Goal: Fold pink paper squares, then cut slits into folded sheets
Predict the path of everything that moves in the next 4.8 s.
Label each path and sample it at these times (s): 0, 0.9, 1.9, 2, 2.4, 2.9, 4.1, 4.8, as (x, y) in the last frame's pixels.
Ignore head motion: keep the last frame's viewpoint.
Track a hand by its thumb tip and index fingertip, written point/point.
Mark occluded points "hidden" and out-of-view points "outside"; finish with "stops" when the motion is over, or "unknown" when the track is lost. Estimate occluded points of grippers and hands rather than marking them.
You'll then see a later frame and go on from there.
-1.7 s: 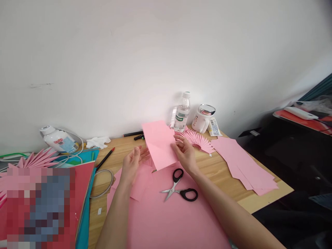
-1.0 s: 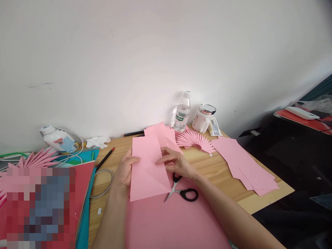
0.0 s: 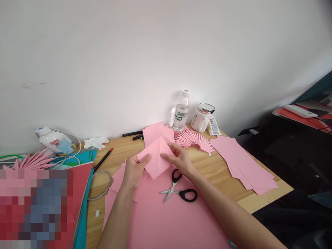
pink paper sheet: (156, 157) (161, 164) (162, 164) (162, 164) (162, 164) (163, 165) (158, 163) (155, 160)
left hand: (151, 156)/(152, 150) (153, 156)/(154, 152) (152, 155)/(153, 163) (152, 155)/(152, 163) (152, 155)/(154, 162) (153, 156)/(155, 157) (148, 154)/(149, 159) (144, 152)/(144, 160)
right hand: (163, 154)/(162, 147) (165, 153)/(167, 146) (165, 153)/(167, 146) (164, 154)/(167, 146) (164, 154)/(167, 146) (163, 155)/(167, 149) (168, 150)/(168, 151) (165, 153)/(170, 157)

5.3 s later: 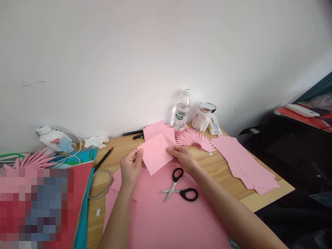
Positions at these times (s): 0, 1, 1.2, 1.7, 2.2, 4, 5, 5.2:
pink paper sheet: (156, 154) (157, 180) (156, 177) (167, 167) (143, 163) hidden hidden hidden
pink paper sheet: (155, 130) (155, 130) (155, 130) (155, 130) (158, 142) (160, 157) (154, 154) (154, 154)
left hand: (144, 150)/(145, 155) (155, 162)/(154, 162) (153, 159)/(152, 160) (148, 157)/(148, 158) (130, 149)/(130, 150) (166, 164)/(147, 137) (149, 151)/(143, 141) (151, 152)/(144, 145)
right hand: (168, 149)/(168, 154) (166, 160)/(166, 164) (168, 152)/(169, 157) (169, 148)/(177, 154) (170, 148)/(168, 144) (168, 170)/(158, 157) (164, 154)/(166, 149) (164, 153)/(164, 154)

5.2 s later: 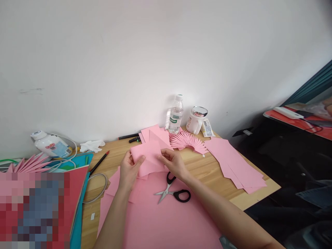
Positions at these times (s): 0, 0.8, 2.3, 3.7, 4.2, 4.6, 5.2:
left hand: (145, 155)/(139, 148) (147, 157)/(142, 153) (149, 158)/(143, 154) (149, 158)/(144, 154) (148, 159)/(145, 155) (143, 157)/(140, 156) (144, 156)/(140, 155)
right hand: (158, 157)/(158, 157) (157, 157)/(158, 156) (158, 155)/(160, 159) (158, 155)/(160, 159) (159, 153)/(160, 157) (161, 151)/(159, 155) (156, 158)/(159, 163)

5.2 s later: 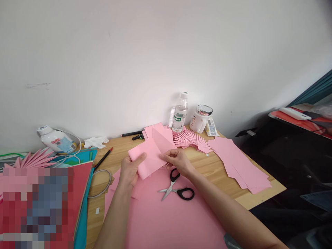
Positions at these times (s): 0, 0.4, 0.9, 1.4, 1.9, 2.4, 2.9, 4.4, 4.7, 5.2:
right hand: (160, 156)/(163, 161) (160, 156)/(163, 160) (161, 154)/(164, 158) (161, 155)/(165, 159) (162, 154)/(165, 157) (162, 153)/(165, 157) (163, 154)/(165, 157) (160, 156)/(164, 163) (160, 156)/(165, 165) (164, 149)/(166, 153)

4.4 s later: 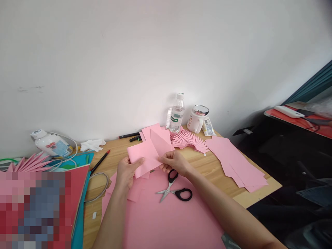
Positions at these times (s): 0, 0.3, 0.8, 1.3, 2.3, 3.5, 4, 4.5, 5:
pink paper sheet: (144, 158) (144, 158) (147, 158) (150, 160) (152, 157) (154, 148) (153, 159) (141, 150) (153, 154)
left hand: (145, 158)/(141, 155) (146, 159)/(140, 157) (149, 159)/(143, 154) (152, 159)/(147, 156) (144, 157)/(139, 163) (144, 161)/(150, 155) (150, 162)/(155, 158) (134, 157)/(140, 155) (142, 159)/(151, 157)
right hand: (157, 157)/(162, 165) (157, 157)/(163, 166) (161, 151)/(163, 154) (160, 154)/(162, 159) (161, 152)/(165, 158) (163, 154)/(172, 138) (157, 162)/(154, 165) (172, 149)/(167, 151) (163, 159)/(157, 162)

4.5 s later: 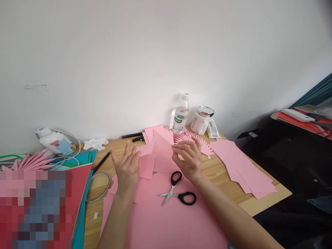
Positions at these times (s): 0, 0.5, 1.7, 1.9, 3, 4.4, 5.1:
pink paper sheet: (144, 150) (157, 154) (117, 150) stops
pink paper sheet: (164, 150) (164, 150) (163, 149) (164, 142) (152, 152) (157, 163) (158, 163)
left hand: (137, 157)/(143, 155) (145, 159)/(154, 157) (146, 152)/(146, 159) (147, 153)/(147, 160) (150, 156)/(146, 146) (152, 156)/(151, 155) (151, 155)/(150, 152)
right hand: (176, 150)/(171, 152) (167, 160)/(160, 162) (173, 149)/(172, 146) (176, 144)/(177, 140) (167, 153)/(168, 151) (166, 152)/(165, 154) (166, 152)/(165, 153)

